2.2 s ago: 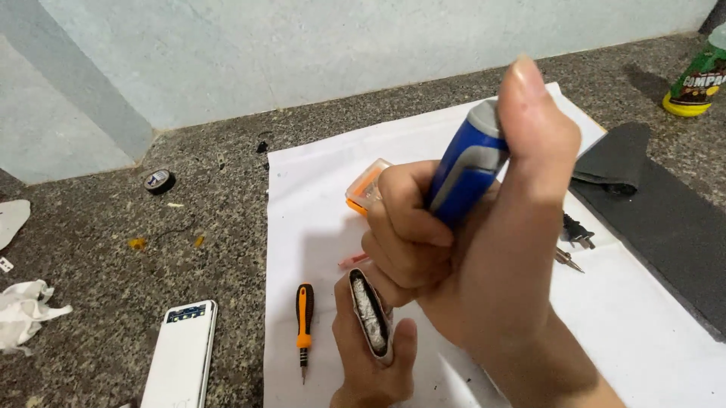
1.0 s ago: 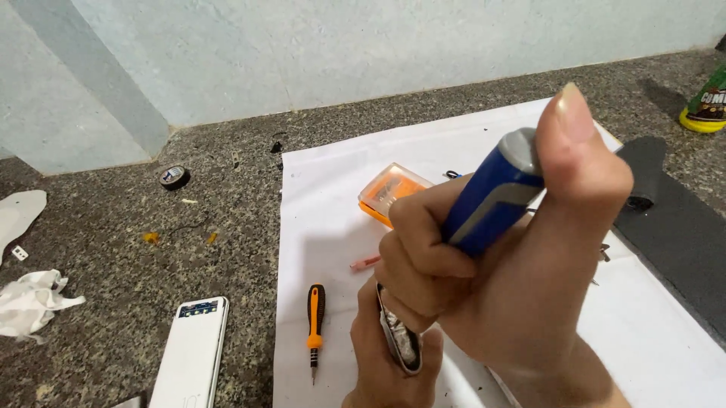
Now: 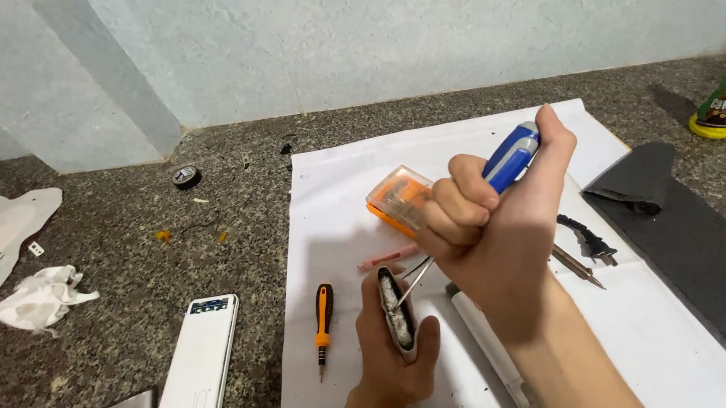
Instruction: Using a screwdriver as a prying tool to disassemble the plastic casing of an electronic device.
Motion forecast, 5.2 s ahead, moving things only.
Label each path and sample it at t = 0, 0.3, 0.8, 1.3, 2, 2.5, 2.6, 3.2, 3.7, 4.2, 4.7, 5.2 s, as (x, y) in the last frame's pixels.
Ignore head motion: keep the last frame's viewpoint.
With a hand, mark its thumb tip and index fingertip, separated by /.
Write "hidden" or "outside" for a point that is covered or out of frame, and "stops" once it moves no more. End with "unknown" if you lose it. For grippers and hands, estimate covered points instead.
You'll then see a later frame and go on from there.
blue and gray screwdriver: (503, 168) (497, 174) (460, 291) (620, 246) (535, 239) (511, 255) (507, 259) (506, 257) (511, 258) (503, 262) stops
open-ended gray power bank casing: (396, 315) (390, 315) (404, 333) (407, 306) (375, 323) (391, 301) (391, 303) (391, 300) (388, 299) (382, 305) (419, 280) (385, 293)
left hand: (431, 316)/(404, 272) (423, 316)/(398, 274) (429, 317)/(404, 279) (439, 314)/(404, 256) (419, 319)/(388, 304) (442, 320)/(395, 306) (442, 320)/(397, 316) (440, 317)/(396, 321) (438, 316)/(394, 319) (431, 318)/(396, 315) (458, 344)/(412, 288) (435, 306)/(394, 277)
right hand: (537, 108)/(499, 202) (538, 120)/(493, 218) (544, 234)/(445, 327) (668, 204)/(613, 263) (544, 210)/(546, 246) (500, 253)/(503, 251) (500, 257)/(503, 252) (493, 260)/(503, 253) (498, 260)/(506, 255) (493, 258)/(503, 258) (493, 265)/(499, 263) (502, 263)/(507, 256)

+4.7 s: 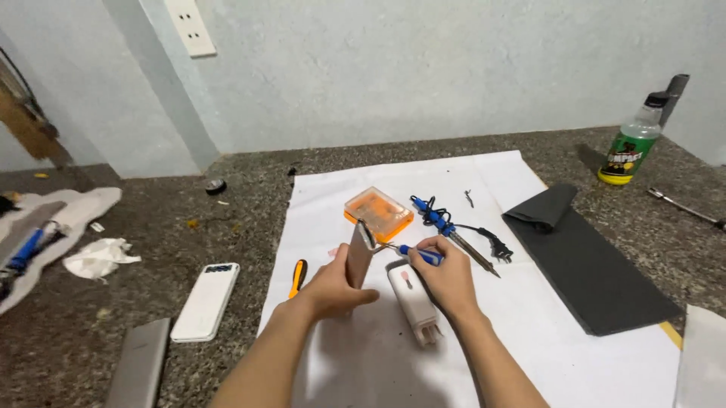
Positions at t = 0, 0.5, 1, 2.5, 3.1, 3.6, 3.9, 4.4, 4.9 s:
blue and gray screwdriver: (417, 253) (422, 254) (416, 257) (436, 246) (446, 199) (393, 193) (407, 195) (390, 202) (388, 206)
open-ended gray power bank casing: (360, 255) (342, 270) (374, 280) (370, 274) (368, 278) (366, 286) stops
left hand: (378, 295)/(357, 264) (374, 280)/(351, 262) (401, 271)/(380, 264) (389, 290)/(361, 251) (394, 291)/(355, 257) (396, 293)/(353, 263) (401, 300)/(356, 264) (392, 295)/(362, 266) (389, 295)/(362, 266)
right hand: (413, 251)/(419, 252) (422, 252)/(426, 248) (417, 253)/(420, 255) (445, 239)/(442, 244) (447, 170)/(453, 189) (367, 188)/(390, 192) (356, 190)/(378, 197) (345, 197)/(364, 207) (339, 201)/(355, 215)

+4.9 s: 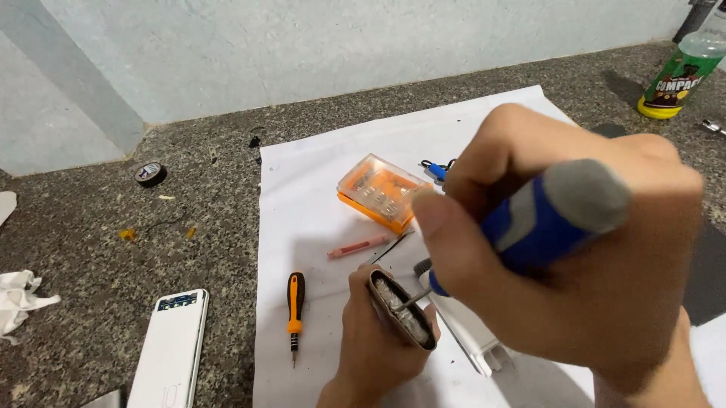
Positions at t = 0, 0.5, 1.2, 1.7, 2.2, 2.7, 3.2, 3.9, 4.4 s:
blue and gray screwdriver: (516, 236) (457, 237) (479, 228) (492, 222) (494, 202) (495, 149) (491, 130) (462, 151) (429, 246)
open-ended gray power bank casing: (399, 311) (389, 304) (406, 311) (410, 307) (418, 307) (409, 298) (401, 293) (380, 279) (398, 315)
left hand: (432, 314)/(388, 277) (423, 312)/(380, 285) (435, 312)/(390, 282) (439, 321)/(392, 274) (447, 327)/(394, 277) (435, 323)/(387, 271) (432, 323)/(386, 271) (421, 293)/(378, 255) (438, 323)/(393, 291)
right hand: (394, 229)/(432, 254) (379, 227)/(414, 257) (392, 205)/(432, 237) (387, 197)/(461, 235) (397, 190)/(499, 235) (431, 127)/(495, 194) (440, 106)/(465, 176) (411, 121)/(432, 194) (380, 203)/(438, 266)

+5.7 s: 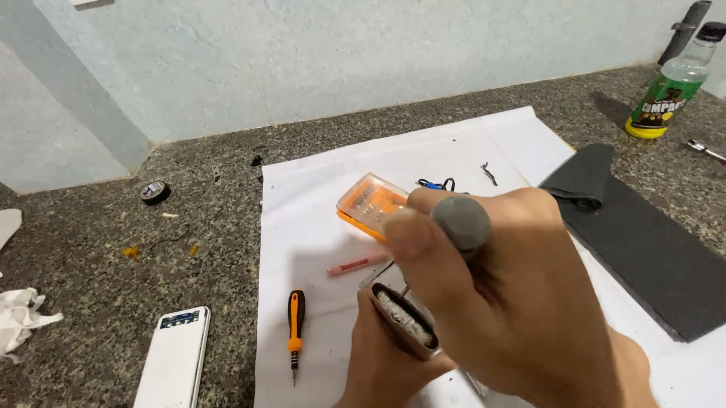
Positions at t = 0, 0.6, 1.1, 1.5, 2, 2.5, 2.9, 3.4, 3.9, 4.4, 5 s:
blue and gray screwdriver: (456, 232) (440, 206) (452, 220) (412, 292) (487, 265) (444, 264) (520, 277) (564, 292) (605, 322) (618, 317) (446, 338)
open-ended gray power bank casing: (403, 321) (410, 318) (411, 338) (397, 337) (398, 326) (394, 333) (394, 326) (392, 325) (395, 324) (400, 324) (392, 350)
left hand: (458, 350)/(392, 305) (423, 335)/(407, 299) (441, 343)/(436, 313) (427, 342)/(409, 315) (420, 334)/(427, 308) (415, 336)/(420, 316) (422, 339)/(416, 321) (421, 347)/(410, 328) (424, 341)/(404, 310) (419, 349)/(401, 285) (414, 350)/(402, 345)
right hand: (392, 224)/(463, 288) (402, 201)/(465, 242) (425, 233)/(448, 258) (397, 245)/(429, 275) (418, 233)/(455, 280) (434, 198)/(453, 292) (544, 238)/(513, 306) (601, 269)/(556, 330) (656, 316)/(578, 361) (666, 303)/(592, 358) (424, 262)/(459, 349)

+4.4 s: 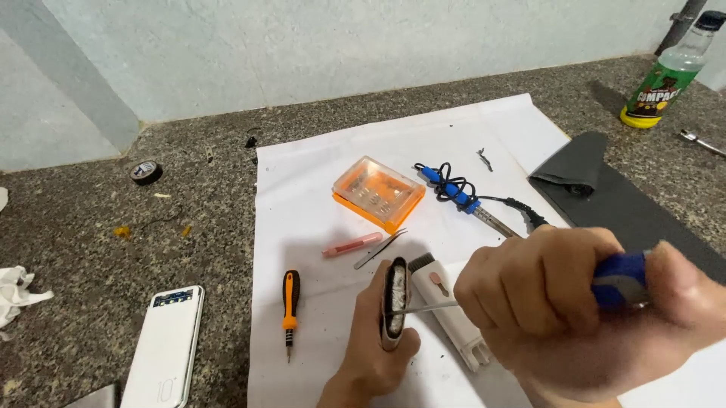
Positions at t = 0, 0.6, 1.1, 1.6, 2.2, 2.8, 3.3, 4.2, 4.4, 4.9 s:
blue and gray screwdriver: (610, 282) (443, 299) (521, 361) (589, 402) (563, 341) (413, 224) (588, 341) (564, 353) (501, 243) (485, 173)
open-ended gray power bank casing: (394, 304) (385, 328) (388, 298) (390, 298) (391, 297) (388, 314) (397, 306) stops
left hand: (412, 328)/(395, 267) (407, 328)/(396, 323) (407, 325)/(393, 259) (406, 330)/(387, 258) (406, 328)/(394, 264) (407, 333)/(394, 318) (420, 328)/(410, 309) (408, 333)/(405, 289) (419, 332)/(409, 313) (424, 329)/(406, 314)
right hand: (659, 264)/(583, 325) (424, 221)/(455, 313) (553, 361)/(511, 387) outside (577, 333)/(532, 372) (397, 166)/(426, 249) (640, 353)/(560, 371) (620, 360)/(527, 386) (505, 179)/(488, 269) (484, 111)/(487, 203)

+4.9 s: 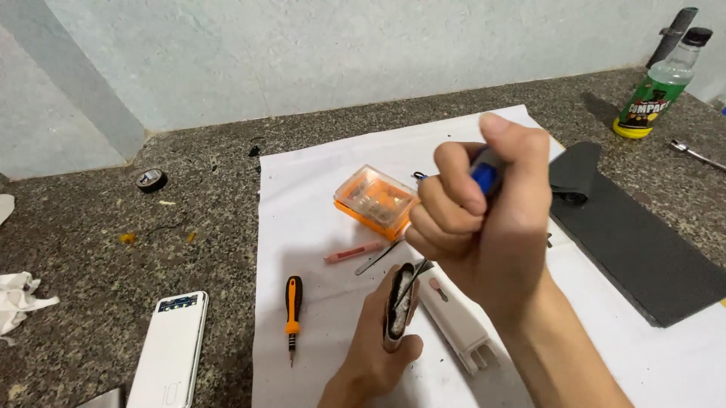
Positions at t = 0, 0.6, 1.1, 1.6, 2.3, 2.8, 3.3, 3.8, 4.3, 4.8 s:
blue and gray screwdriver: (482, 179) (566, 212) (490, 266) (497, 259) (541, 260) (558, 266) (669, 249) (607, 265) (633, 297) (648, 333)
open-ended gray power bank casing: (398, 307) (413, 315) (414, 313) (428, 347) (421, 329) (435, 338) (430, 342) (422, 334) (415, 328) (412, 326)
left hand: (425, 329)/(408, 316) (432, 342)/(435, 293) (434, 334)/(433, 298) (424, 346)/(429, 304) (453, 348)/(458, 293) (443, 366)/(466, 301) (435, 375)/(451, 302) (438, 366)/(435, 329) (421, 367)/(425, 332) (428, 365)/(437, 321)
right hand: (480, 123)/(484, 206) (591, 167)/(560, 244) (513, 198)/(519, 230) (537, 199)/(532, 233) (633, 199)/(605, 241) (686, 208)/(633, 253) outside/(638, 272) (671, 231)/(578, 284) outside/(590, 315) outside/(596, 348)

